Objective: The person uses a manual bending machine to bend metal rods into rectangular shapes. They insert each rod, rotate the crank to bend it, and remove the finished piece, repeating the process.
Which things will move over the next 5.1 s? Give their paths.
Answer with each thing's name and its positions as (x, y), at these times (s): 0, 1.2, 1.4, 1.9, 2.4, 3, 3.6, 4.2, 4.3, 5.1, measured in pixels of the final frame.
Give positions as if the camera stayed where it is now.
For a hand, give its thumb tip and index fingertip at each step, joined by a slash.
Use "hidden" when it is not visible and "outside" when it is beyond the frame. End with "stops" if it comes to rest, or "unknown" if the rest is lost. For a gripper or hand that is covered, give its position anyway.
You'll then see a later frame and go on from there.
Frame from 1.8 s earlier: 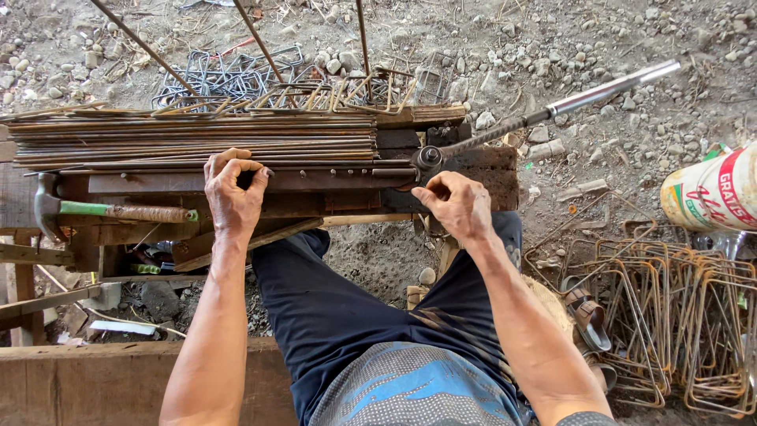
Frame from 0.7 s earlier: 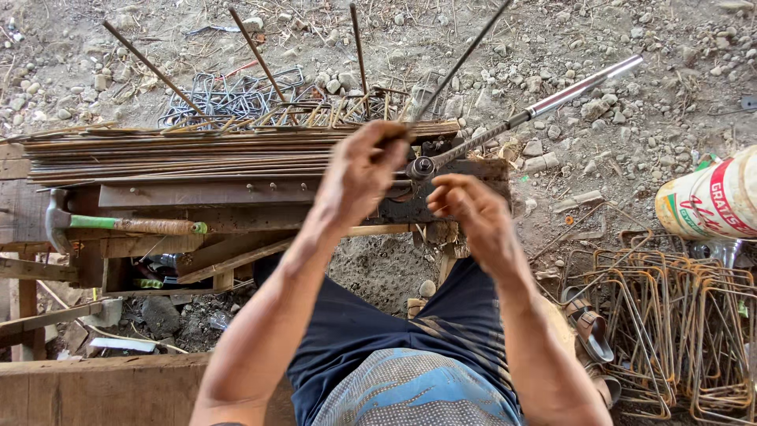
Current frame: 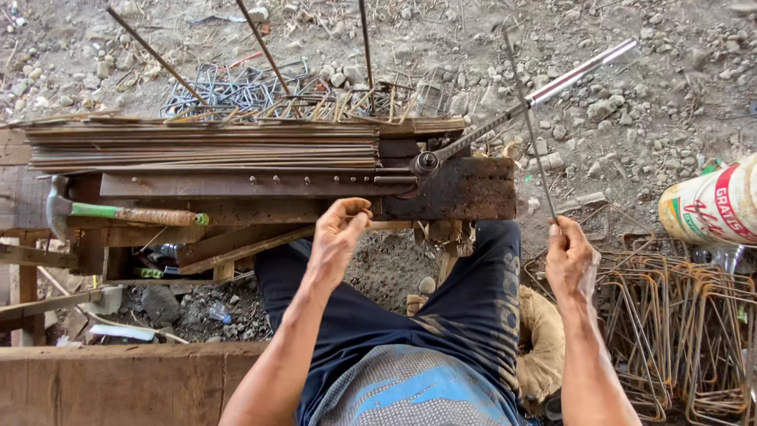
thin steel rod: (530, 128) (481, 175) (473, 172) (470, 175) (470, 174) (472, 174) (473, 175) (456, 176) stops
left hand: (364, 216)/(368, 205) (300, 184)/(301, 175) (303, 189)/(303, 182) (305, 191)/(306, 178) (304, 190)/(305, 178) (308, 200)/(304, 178) stops
right hand: (556, 230)/(552, 224) (494, 173)/(499, 182) (488, 172)/(492, 177) (477, 176)/(478, 176) (477, 175)/(478, 173) (482, 176)/(482, 173) (501, 130)/(491, 114) (523, 112)/(523, 113) (535, 115)/(531, 107) (532, 124)/(540, 117)

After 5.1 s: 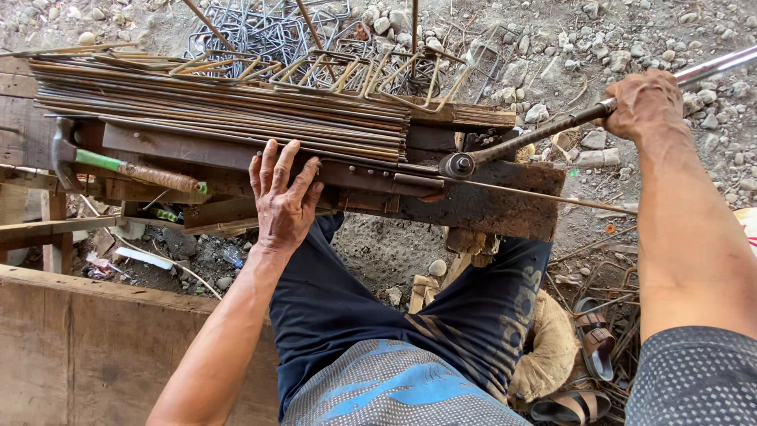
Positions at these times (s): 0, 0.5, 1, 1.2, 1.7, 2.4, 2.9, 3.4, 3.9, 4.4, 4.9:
thin steel rod: (491, 187) (490, 188) (487, 203) (482, 223) (450, 271) (418, 289) (418, 297) (409, 291) (429, 276) (412, 355) (417, 343)
bender lever with chrome handle: (609, 106) (611, 109) (629, 138) (635, 173) (623, 239) (605, 278) (609, 276) (595, 298) (611, 266) (613, 266) (616, 256)
left hand: (322, 180)/(318, 158) (321, 180)/(319, 158) (321, 179)/(318, 158) (322, 181)/(321, 161) (446, 382)/(463, 347) (399, 397)/(407, 393) (403, 412)/(411, 406) (373, 407)/(386, 404) (423, 414)/(429, 407) outside outside
right hand: (602, 123)/(615, 116) (599, 129)/(610, 113) (603, 154)/(633, 156) (630, 181)/(643, 189) (591, 237)/(626, 253) (578, 275)/(605, 286) (580, 271)/(609, 281) (574, 292)/(593, 310) (581, 259)/(609, 277) (584, 259)/(611, 271) (592, 254)/(617, 259)

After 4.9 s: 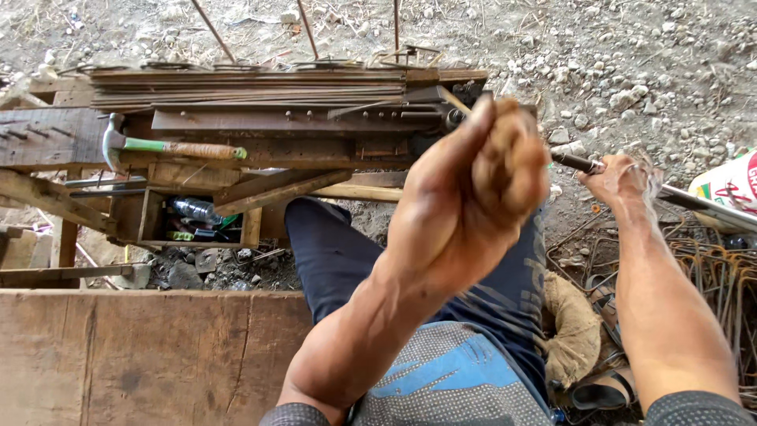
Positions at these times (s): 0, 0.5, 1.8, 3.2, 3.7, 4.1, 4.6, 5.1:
thin steel rod: (450, 99) (403, 58) (472, 64) (481, 4) (476, 91) (469, 129) (461, 130) (442, 116)
bender lever with chrome handle: (595, 168) (597, 156) (594, 142) (594, 142) (594, 142) (597, 142) (594, 100) (561, 25)
left hand: (480, 111)/(524, 114) (502, 271)/(503, 268) (390, 21)/(396, 61) (393, 60)/(411, 70) (395, 145)/(406, 154) (407, 181)/(420, 182) (407, 185)/(409, 169) (385, 171)/(385, 151)
right hand: (575, 174)/(597, 177) (553, 157)/(556, 135) (574, 75)/(561, 77) (594, 33)/(595, 53) (560, 110)/(576, 125) (540, 146)/(546, 159) (524, 135)/(541, 153) (499, 110)/(515, 129)

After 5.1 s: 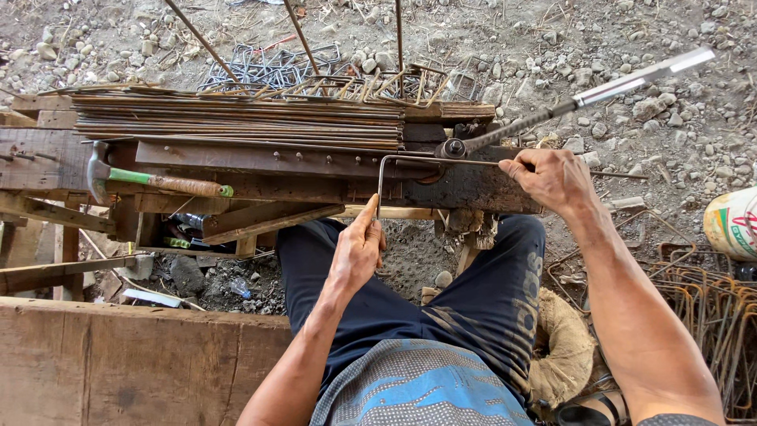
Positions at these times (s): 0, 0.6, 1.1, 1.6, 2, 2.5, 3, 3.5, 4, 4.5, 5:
bender lever with chrome handle: (577, 102) (569, 93) (569, 93) (569, 93) (569, 93) (564, 82) (576, 100) (587, 115) (610, 204) (595, 266) (599, 259)
left hand: (378, 224)/(380, 198) (377, 221)/(383, 196) (376, 218)/(383, 190) (379, 226)/(379, 194) (379, 222)/(379, 192) (383, 227)/(384, 193) (384, 232)/(377, 200) (377, 263)/(373, 209) (374, 260)/(376, 205) (374, 256)/(379, 204) (372, 261)/(369, 228)
right hand: (505, 162)/(521, 182) (507, 162)/(519, 178) (509, 162)/(520, 178) (501, 170)/(507, 178) (501, 168)/(503, 174) (560, 106)/(547, 101) (567, 126)/(574, 105) (583, 129)/(601, 128) (580, 206)/(613, 223) (571, 259)/(592, 273) (573, 256)/(600, 265)

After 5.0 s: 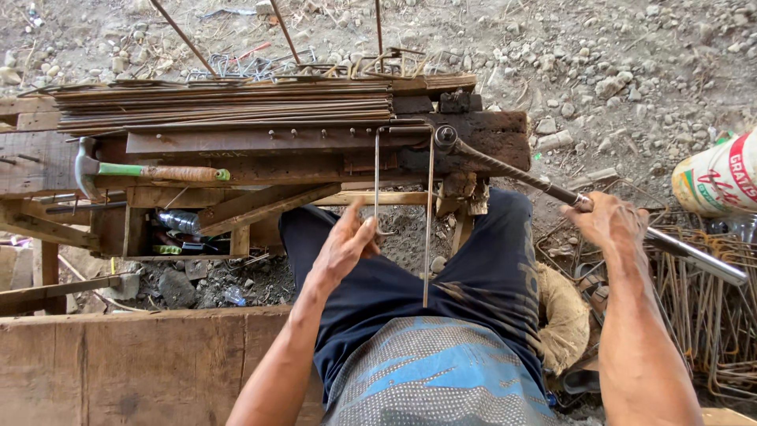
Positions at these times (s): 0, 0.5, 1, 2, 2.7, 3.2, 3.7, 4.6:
thin steel rod: (431, 130) (434, 129) (433, 119) (419, 112) (422, 107) (424, 97) (405, 131) (416, 155)
bender lever with chrome handle: (582, 202) (584, 193) (587, 187) (586, 151) (586, 151) (586, 151) (586, 151) (595, 149)
left hand: (372, 221)/(365, 195) (441, 284)/(450, 280) (454, 211)/(476, 218) (372, 51)/(378, 50) (360, 67)/(369, 58) (350, 76)/(369, 67) (338, 169)/(354, 163) (351, 187)/(356, 161)
right hand: (557, 207)/(583, 214) (562, 199)/(586, 207) (512, 204)/(518, 162) outside outside/(448, 11) (455, 4)/(460, 22) (608, 98)/(586, 96) (577, 141)/(559, 138)

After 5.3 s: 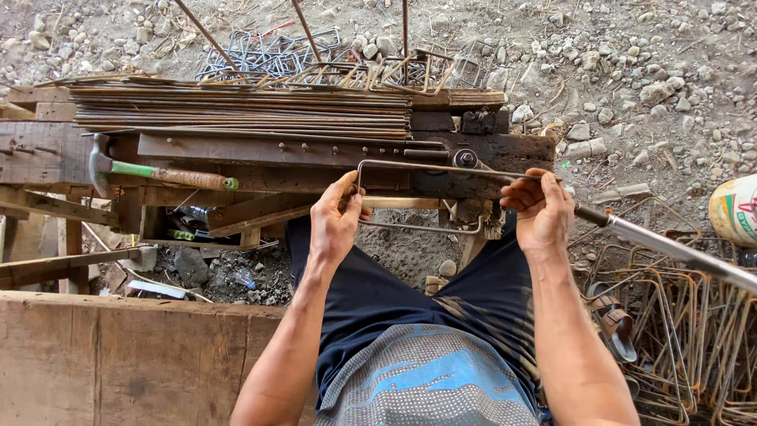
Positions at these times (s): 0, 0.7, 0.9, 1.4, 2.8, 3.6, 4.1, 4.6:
thin steel rod: (414, 167) (390, 147) (390, 147) (390, 147) (383, 152) (384, 149) (390, 149) (391, 149)
bender lever with chrome handle: (608, 220) (584, 75) (583, 79) (583, 79) (581, 54) (611, 83) (628, 199) (624, 252)
left hand: (357, 196)/(356, 174) (330, 171)/(331, 149) (332, 170)/(333, 146) (335, 170)/(335, 146) (332, 174)/(328, 150) (443, 213)/(435, 213) (442, 212)/(435, 215) (438, 212)/(441, 212)
right hand: (550, 175)/(532, 171) (507, 143)/(492, 148) (508, 151)/(495, 162) (505, 149)/(492, 160) (581, 82)/(591, 95) (585, 117)/(613, 111) (590, 204)/(622, 214) (580, 245)/(608, 255)

